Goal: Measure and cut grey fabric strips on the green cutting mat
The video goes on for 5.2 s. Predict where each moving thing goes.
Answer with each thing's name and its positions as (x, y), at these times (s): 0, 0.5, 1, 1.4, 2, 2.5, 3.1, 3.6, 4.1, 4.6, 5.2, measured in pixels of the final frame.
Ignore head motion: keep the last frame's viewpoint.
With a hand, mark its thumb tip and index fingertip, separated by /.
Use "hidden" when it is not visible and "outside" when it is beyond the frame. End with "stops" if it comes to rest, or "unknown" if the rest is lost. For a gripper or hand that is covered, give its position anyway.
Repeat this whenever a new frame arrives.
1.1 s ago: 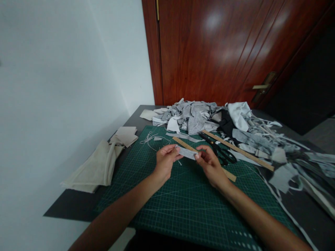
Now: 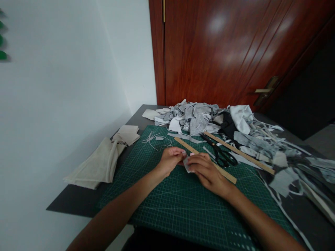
small narrow grey fabric strip: (187, 164) (190, 163) (191, 163) (192, 164) (193, 162) (193, 161) (193, 162) (191, 159) (190, 158) (189, 159) (188, 166)
left hand: (190, 154)/(186, 153) (195, 158)/(192, 158) (195, 158)/(193, 159) (196, 160)/(195, 163) (194, 162)/(199, 160) (196, 164)/(198, 157) (195, 164)/(199, 158) (192, 156)/(192, 155) (192, 156)/(191, 154) (189, 156)/(188, 156) (189, 165)/(192, 161)
right hand: (195, 171)/(186, 174) (192, 163)/(187, 161) (193, 162)/(191, 162) (193, 163)/(194, 163) (195, 161)/(196, 160) (196, 159)/(198, 159) (194, 160)/(193, 155) (194, 154)/(193, 155) (191, 157)/(192, 159) (190, 159)/(191, 163) (191, 167)/(185, 171)

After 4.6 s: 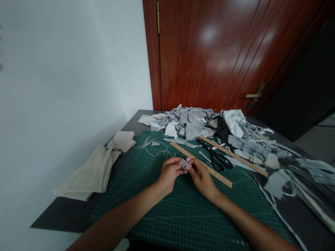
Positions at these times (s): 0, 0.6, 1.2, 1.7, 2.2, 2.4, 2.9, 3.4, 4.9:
small narrow grey fabric strip: (185, 165) (185, 173) (189, 162) (254, 143) hidden hidden hidden hidden hidden
wide grey fabric rectangle: hidden hidden hidden hidden hidden (234, 140) (238, 142) (204, 142) (182, 178)
left hand: (185, 162)/(184, 162) (186, 172)/(189, 167) (188, 161)/(188, 163) (188, 160)/(187, 163) (190, 162)/(188, 165) (190, 162)/(188, 166) (188, 160)/(187, 163) (184, 157)/(186, 153) (183, 187)/(180, 176)
right hand: (187, 165)/(188, 169) (188, 174)/(181, 177) (189, 163)/(187, 161) (247, 135)/(247, 135) (261, 138)/(267, 136) (235, 141)/(234, 140) (236, 143)/(234, 139) (221, 140)/(220, 141) (201, 165)/(199, 161)

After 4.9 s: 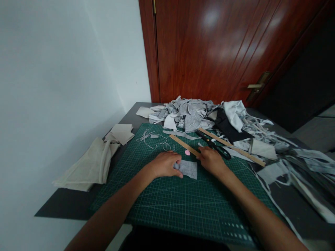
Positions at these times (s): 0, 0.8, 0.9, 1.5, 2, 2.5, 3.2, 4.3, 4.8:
yellowish wooden ruler: (196, 153) (203, 144) (211, 143) (235, 139) (237, 144) stops
light tan wooden ruler: (231, 146) (231, 146) (231, 146) (231, 146) (234, 141) (193, 171) (195, 171) (203, 158) (229, 139)
left hand: (181, 177)/(178, 167) (173, 147)/(174, 143) (176, 151)/(176, 148) (177, 167)/(178, 161) (178, 154)/(178, 151) (171, 148)/(169, 146) (173, 177)/(178, 163) (184, 161)/(174, 146) (181, 167)/(179, 152)
right hand: (199, 156)/(197, 152) (204, 145)/(203, 143) (210, 143)/(209, 141) (227, 139)/(226, 138) (225, 136)/(224, 135) (188, 170)/(191, 172) (190, 171)/(188, 172) (198, 158)/(199, 161) (226, 138)/(224, 138)

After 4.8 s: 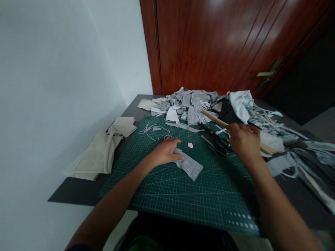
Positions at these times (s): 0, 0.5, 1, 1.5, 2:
wide grey fabric rectangle: (184, 161) (184, 162) (187, 166) (183, 172) (180, 172)
light tan wooden ruler: (236, 130) (233, 137) (225, 143) (212, 151) (209, 157)
left hand: (183, 159)/(181, 144) (178, 168)/(177, 156) (180, 170)/(183, 166) (185, 174)/(186, 164) (178, 171)/(189, 169)
right hand: (230, 131)/(228, 131) (224, 132)/(220, 127) (206, 138)/(209, 133) (195, 146)/(199, 147) (195, 158)/(191, 156)

